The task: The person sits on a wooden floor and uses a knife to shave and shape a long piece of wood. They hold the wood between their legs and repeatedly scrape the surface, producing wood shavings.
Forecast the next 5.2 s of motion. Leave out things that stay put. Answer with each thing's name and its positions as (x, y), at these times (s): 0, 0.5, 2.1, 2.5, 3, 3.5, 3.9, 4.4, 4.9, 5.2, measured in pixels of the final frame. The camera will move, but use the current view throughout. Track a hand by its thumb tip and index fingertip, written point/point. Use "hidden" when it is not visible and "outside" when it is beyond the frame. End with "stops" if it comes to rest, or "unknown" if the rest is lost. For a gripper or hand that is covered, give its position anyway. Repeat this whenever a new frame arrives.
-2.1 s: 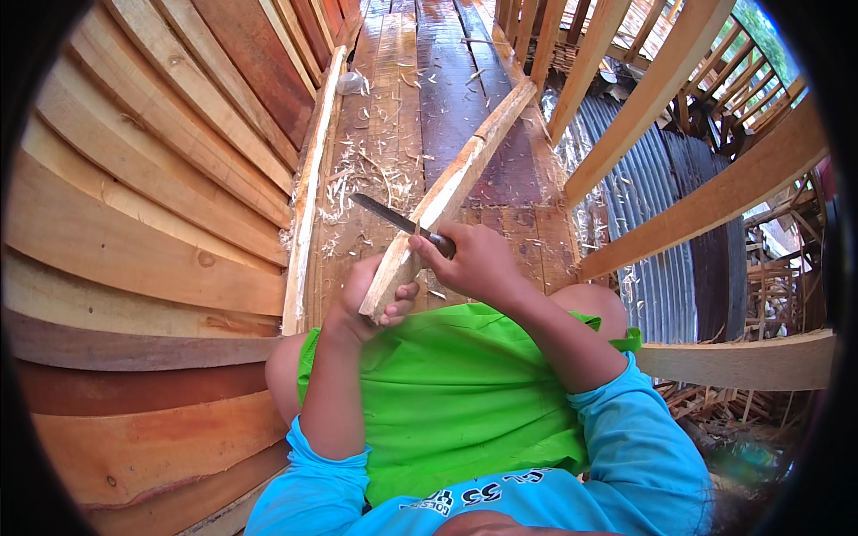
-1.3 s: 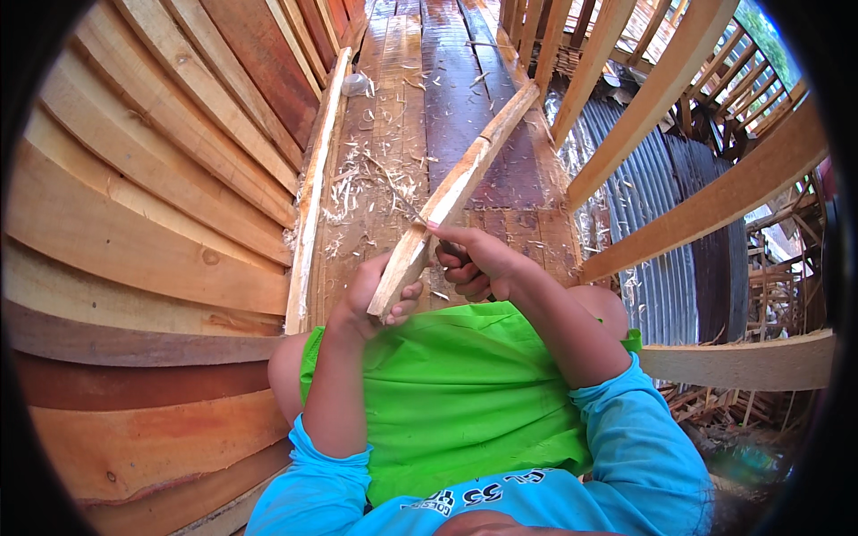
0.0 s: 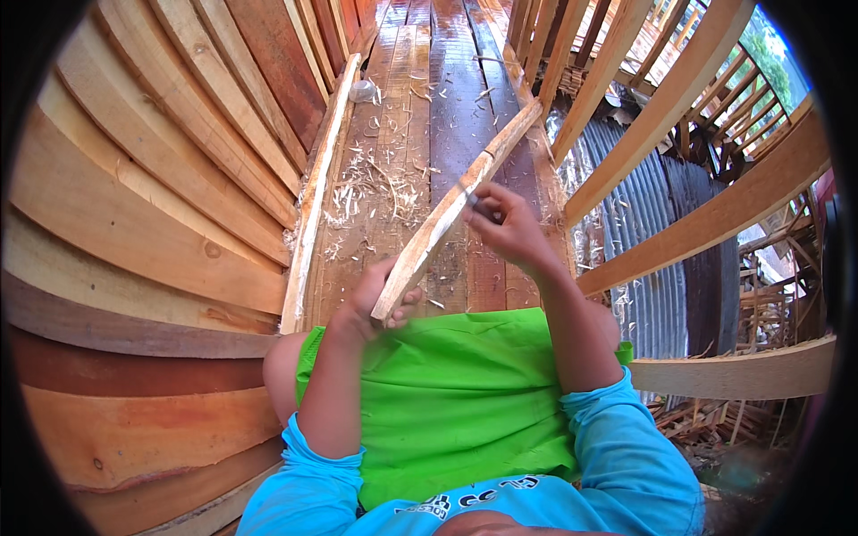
knife with dark handle: (468, 196) (421, 251) (442, 233) (415, 256) (421, 247) (417, 247) (420, 244) (420, 244) (464, 203) (454, 189)
right hand: (470, 215)/(472, 209) (442, 238)/(456, 273) (475, 218)/(477, 244) (447, 242)/(451, 268) (453, 233)/(461, 253) (448, 235)/(458, 256) (449, 226)/(459, 248) (447, 246)/(457, 265) (480, 209)/(489, 223) (470, 207)/(470, 217)

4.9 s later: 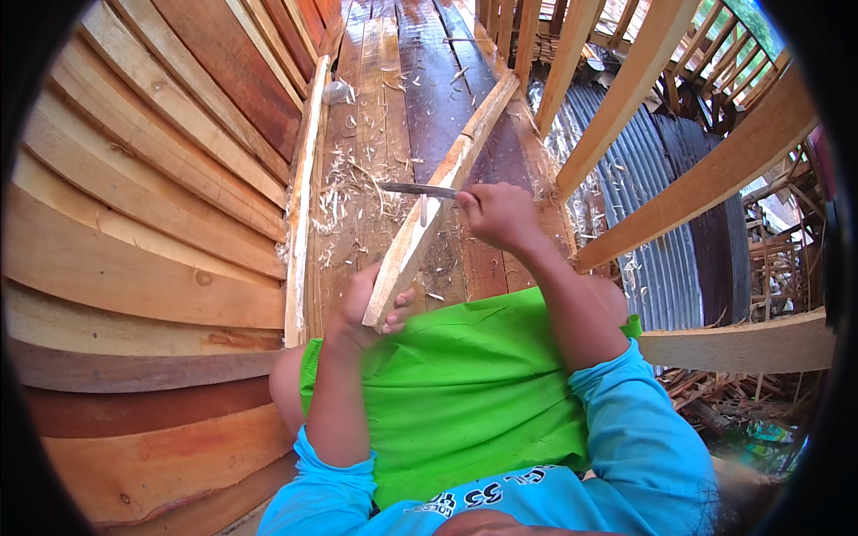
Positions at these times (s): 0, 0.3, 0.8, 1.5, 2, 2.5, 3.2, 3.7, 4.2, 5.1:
knife with dark handle: (442, 193) (431, 181) (413, 208) (445, 224) (559, 158) (443, 166) (409, 238) (423, 209) (446, 191) (418, 226)
right hand: (460, 197)/(472, 209) (448, 197)/(452, 206) (424, 224)/(444, 232) (435, 206)/(458, 236) (565, 149)/(545, 168) (449, 192)/(452, 192) (432, 223)/(446, 251) (451, 202)/(460, 227) (471, 179)/(477, 196) (443, 210)/(456, 232)

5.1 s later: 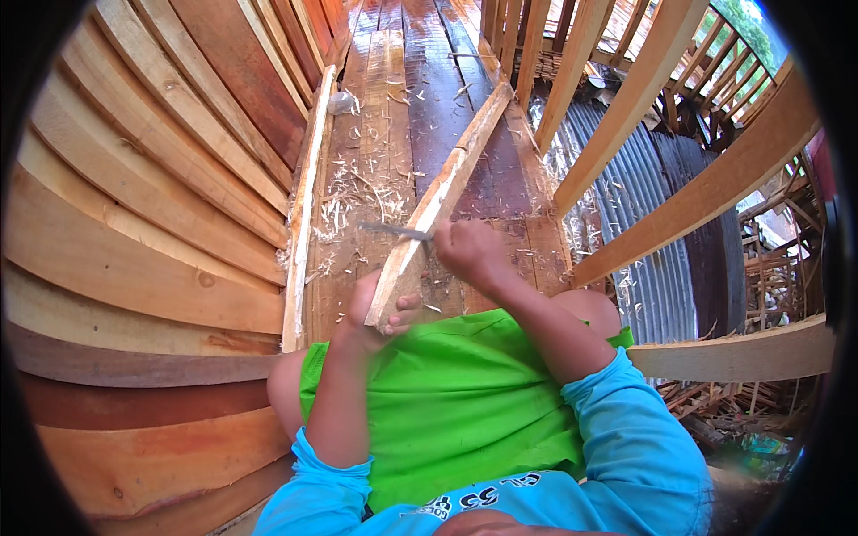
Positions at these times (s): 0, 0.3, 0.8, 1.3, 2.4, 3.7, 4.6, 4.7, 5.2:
knife with dark handle: (421, 236) (446, 199) (462, 188) (443, 203) (444, 202) (445, 205) (438, 210) (423, 226) (419, 227)
left hand: (392, 268)/(422, 272) (400, 268)/(434, 272) (383, 272)/(419, 278) (389, 267)/(420, 274) (383, 273)/(412, 279) (376, 264)/(411, 274) stops
right hand: (446, 221)/(457, 243) (472, 188)/(476, 209) (484, 186)/(487, 206) (462, 197)/(467, 220) (470, 196)/(476, 219) (462, 199)/(479, 228) (459, 201)/(466, 229) (449, 214)/(459, 241) (443, 217)/(455, 242)

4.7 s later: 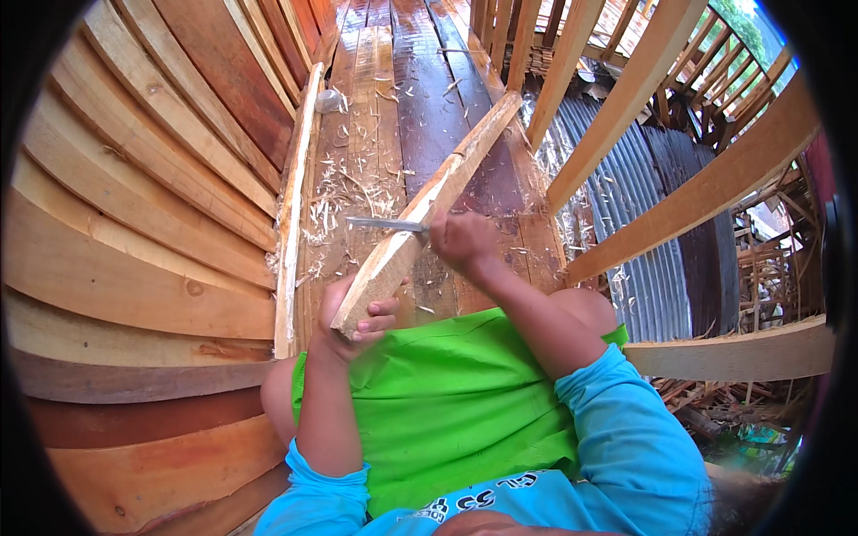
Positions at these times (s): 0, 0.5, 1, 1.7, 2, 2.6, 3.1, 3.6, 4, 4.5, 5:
knife with dark handle: (413, 228) (409, 229) (428, 217) (436, 201) (440, 199) (416, 225) (430, 215) (428, 210) (472, 174) (470, 176) (441, 193)
left hand: (365, 271)/(405, 277) (367, 276)/(405, 280) (367, 273)/(408, 279) (366, 274)/(405, 278) (377, 273)/(414, 278) (369, 270)/(406, 276) (366, 271)/(403, 276) (370, 271)/(407, 276) (383, 267)/(419, 274) (377, 271)/(414, 277) (370, 268)/(404, 273)
right hand: (439, 215)/(450, 241) (433, 218)/(446, 242) (443, 205)/(456, 229) (456, 186)/(466, 212) (460, 190)/(468, 215) (445, 202)/(459, 221) (444, 199)/(460, 225) (448, 197)/(460, 222) (491, 176)/(497, 204) (493, 168)/(495, 196) (463, 184)/(469, 208)

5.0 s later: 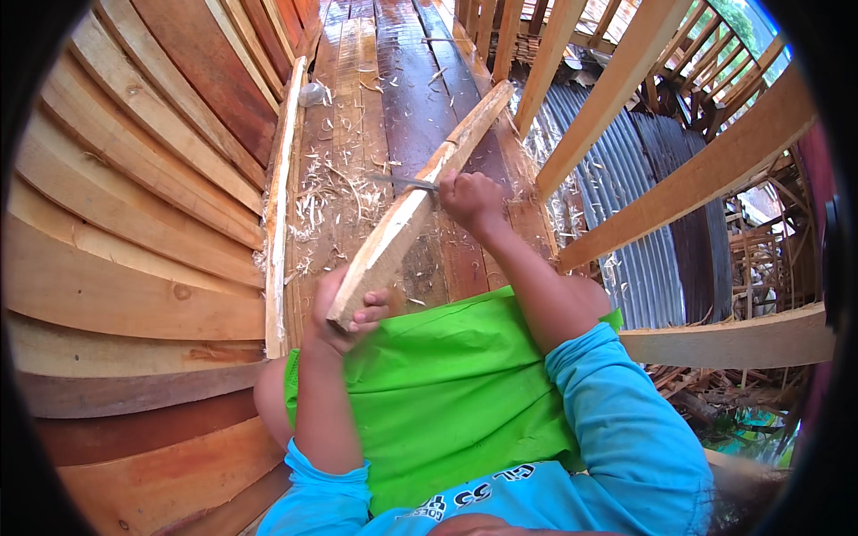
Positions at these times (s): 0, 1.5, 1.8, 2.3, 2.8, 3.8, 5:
knife with dark handle: (426, 185) (432, 183) (450, 161) (419, 180) (420, 183) (443, 166) (444, 166)
right hand: (448, 175)/(455, 199) (444, 186)/(450, 201) (460, 169)/(472, 183) (433, 190)/(450, 200) (431, 188)/(445, 198) (447, 178)/(456, 189) (448, 179)/(460, 192)

